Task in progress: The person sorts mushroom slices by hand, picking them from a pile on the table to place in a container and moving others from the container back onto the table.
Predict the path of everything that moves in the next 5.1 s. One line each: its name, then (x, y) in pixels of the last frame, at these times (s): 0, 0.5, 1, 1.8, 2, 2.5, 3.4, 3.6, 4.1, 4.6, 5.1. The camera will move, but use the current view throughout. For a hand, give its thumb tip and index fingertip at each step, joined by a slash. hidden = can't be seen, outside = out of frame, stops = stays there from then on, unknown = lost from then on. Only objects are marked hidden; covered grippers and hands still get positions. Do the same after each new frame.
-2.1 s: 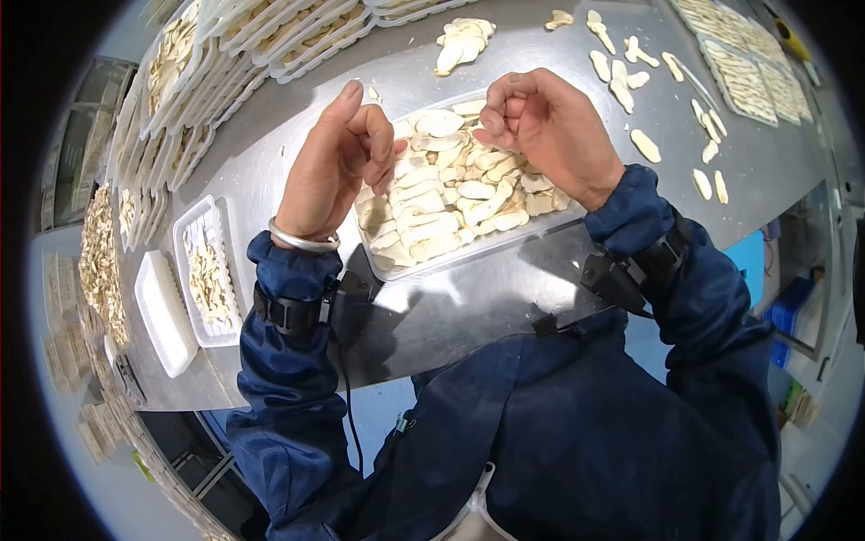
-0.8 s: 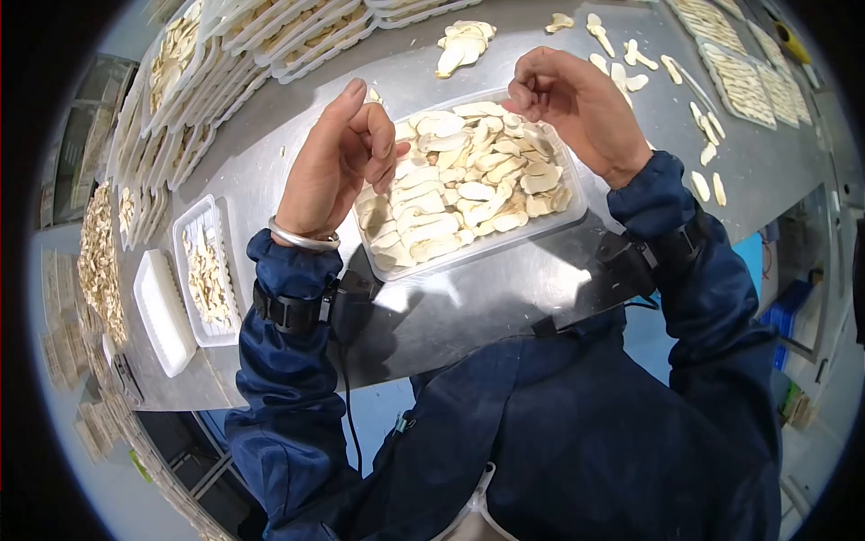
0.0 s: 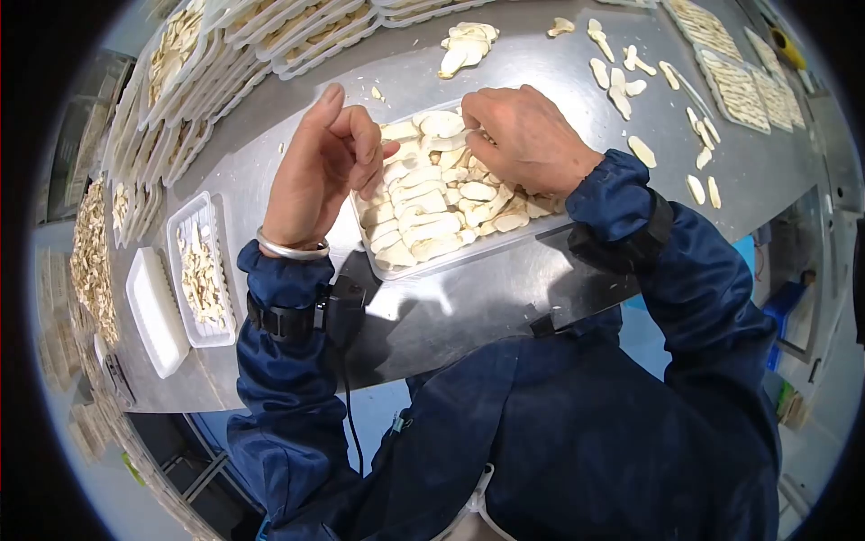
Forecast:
curved mushroom slice: (482, 135) (567, 77) (580, 98) (582, 96) (582, 98) stops
left hand: (325, 87)/(351, 164) (380, 131)/(371, 120) (441, 141)/(444, 113) (440, 138)/(442, 120) (443, 122)/(440, 109) (444, 112)/(448, 101) (312, 148)/(321, 149) (314, 152)/(325, 153) (327, 162)/(340, 158) (324, 160)/(340, 155) (315, 159)/(333, 151)
right hand: (478, 131)/(489, 126) (599, 88)/(605, 85) (612, 109)/(617, 109) (613, 107)/(616, 107) (610, 109)/(613, 107) (502, 124)/(502, 88) (466, 135)/(478, 117) (456, 133)/(462, 113) (476, 104)/(480, 75) (676, 121)/(675, 122) (647, 164)/(658, 153)

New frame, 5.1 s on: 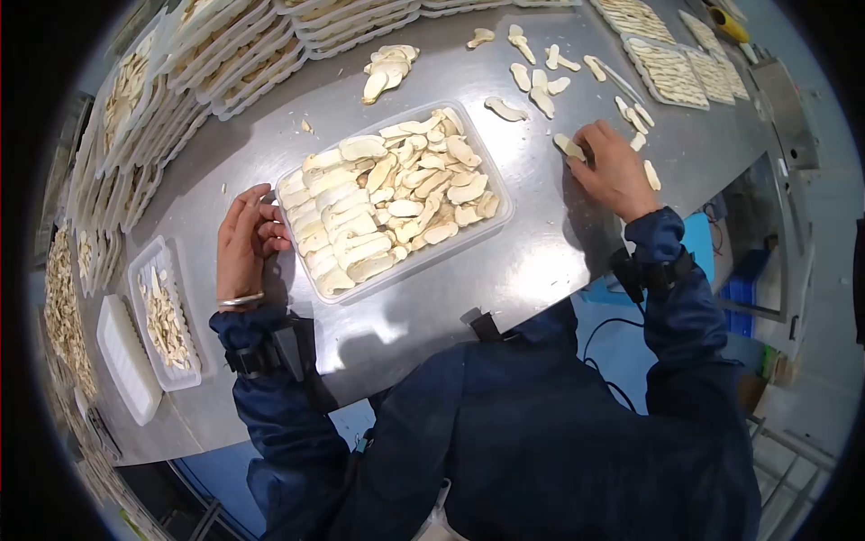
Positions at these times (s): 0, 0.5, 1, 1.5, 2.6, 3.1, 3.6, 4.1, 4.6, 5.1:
curved mushroom slice: (504, 110) (504, 110) (504, 110) (504, 110) (483, 132) (366, 175) (371, 175) (371, 175) (371, 175) hidden
yellowish oval mushroom slice: (569, 146) (482, 132) (365, 160) stops
long mushroom slice: (542, 101) (542, 101) (542, 101) (542, 101) (542, 101) (542, 101) (542, 101) (542, 101) (541, 100) (369, 188)
right hand: (573, 158)/(584, 146) (497, 147)/(503, 121) (379, 165)/(375, 141) (383, 165)/(375, 144) (474, 129)/(477, 112) (384, 182)/(376, 164) (405, 144)/(394, 122) (574, 111)/(580, 106) (544, 109)/(557, 101) (393, 191)/(388, 176)

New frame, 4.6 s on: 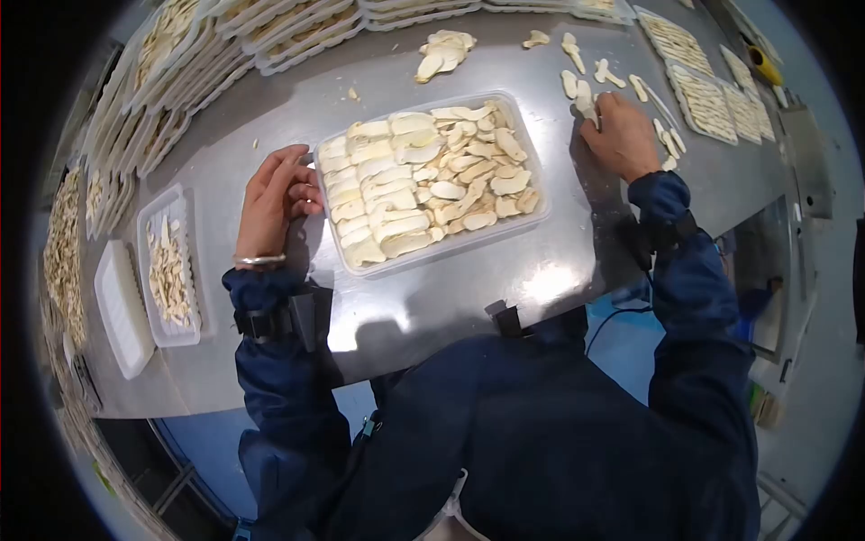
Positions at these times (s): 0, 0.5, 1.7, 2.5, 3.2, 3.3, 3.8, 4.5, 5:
long mushroom slice: (588, 110) (416, 164) (422, 166) (422, 166) (422, 166) (422, 166) hidden hidden hidden
flat oblong mushroom slice: (582, 91) (582, 91) (585, 94) (588, 124) stops
round-capped mushroom slice: (573, 55) (573, 55) (573, 55) (570, 50) (551, 126) (552, 125) (433, 172) stops
right hand: (590, 118)/(603, 113) (442, 170)/(441, 154) (600, 100)/(587, 81) (584, 61)/(590, 58) (566, 133)/(569, 123) (565, 134)/(570, 125) (449, 180)/(451, 167) (678, 180)/(681, 173) (675, 178)/(674, 178)

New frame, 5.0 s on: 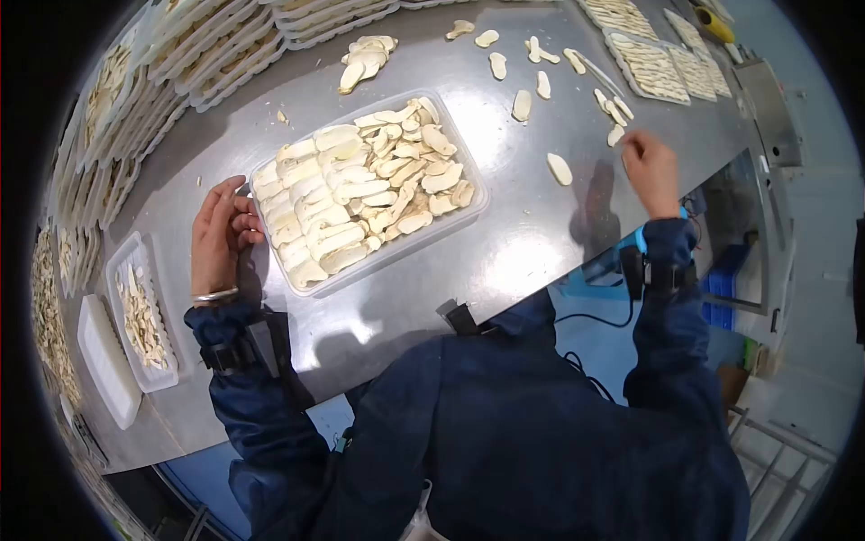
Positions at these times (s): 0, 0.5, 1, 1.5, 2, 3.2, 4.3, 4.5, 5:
white tapered mushroom slice: (615, 135) (608, 130) (603, 131) (603, 148) (594, 138) (362, 201) stops
left hand: (229, 190)/(245, 181) (228, 189)/(244, 179) (227, 188)/(244, 179) (228, 189)/(245, 180) (229, 192)/(246, 180) (229, 192)/(246, 180) (229, 189)/(245, 181) (230, 190)/(245, 180) (194, 196)/(205, 189)
right hand: (622, 146)/(622, 146) (613, 139)/(624, 137) (602, 134)/(612, 130) (611, 158)/(618, 147) (598, 148)/(607, 140) (404, 171)/(403, 146) (400, 148)/(394, 176) (398, 142)/(392, 168) (404, 145)/(398, 172)

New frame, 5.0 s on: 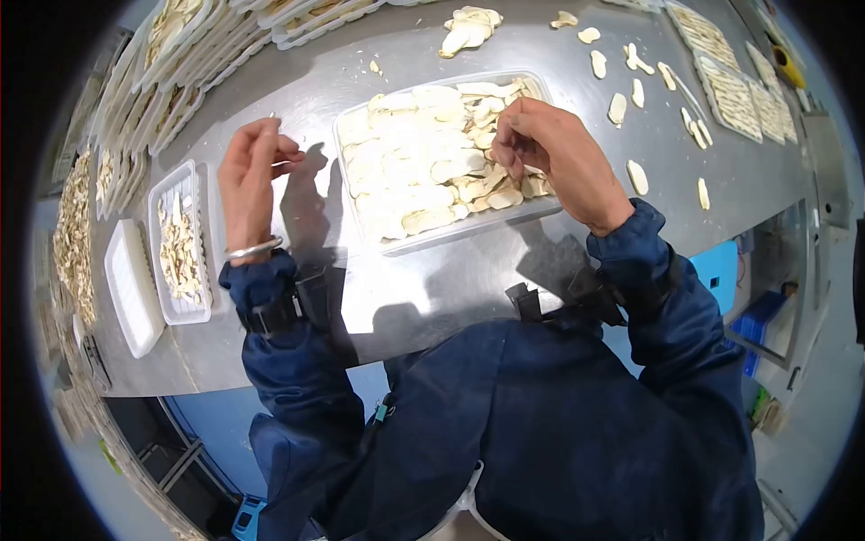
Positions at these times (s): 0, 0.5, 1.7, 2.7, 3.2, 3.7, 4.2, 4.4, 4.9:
left hand: (270, 127)/(283, 123) (377, 79)/(385, 156) (403, 85)/(398, 159) (414, 99)/(406, 182) (414, 99)/(402, 182) (381, 99)/(380, 172) (306, 144)/(322, 142) (307, 131)/(324, 131) (295, 128)/(315, 128)
right hand: (520, 119)/(507, 145) (520, 117)/(505, 142) (513, 114)/(499, 139) (510, 121)/(503, 148) (508, 118)/(501, 146) (550, 101)/(537, 124) (726, 148)/(726, 141) (714, 140)/(716, 133) (698, 138)/(704, 134)

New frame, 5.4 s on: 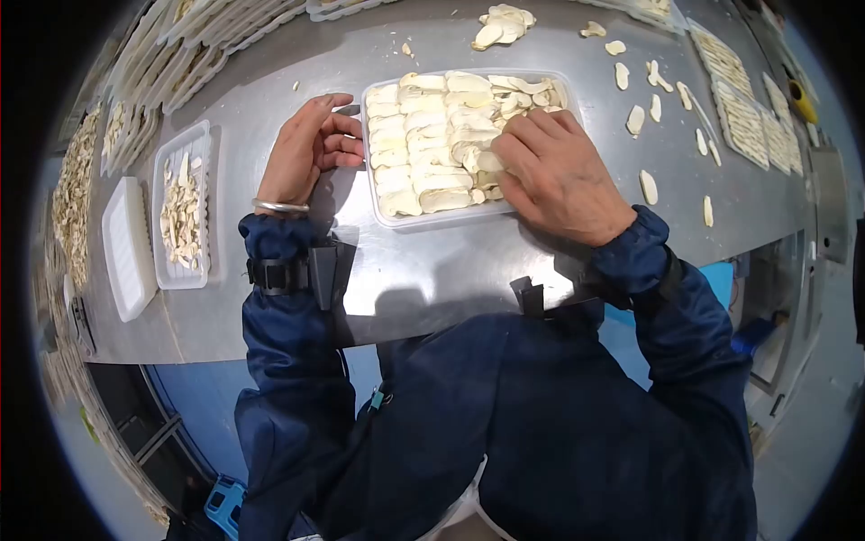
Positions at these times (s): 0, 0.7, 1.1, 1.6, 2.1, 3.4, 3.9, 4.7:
small mushroom slice: (701, 141) (701, 141) (701, 142) (663, 138) stops
short narrow mushroom slice: (665, 84) (665, 84) (665, 84) (665, 84) (663, 123) (676, 137) (681, 139) (680, 148)
right hand: (510, 172)/(511, 155) (622, 123)/(623, 101) (706, 152)/(711, 152) (681, 107)/(680, 94) (675, 117)/(679, 121) (685, 148)/(690, 146) (688, 149)/(693, 147) (687, 160)/(695, 161)

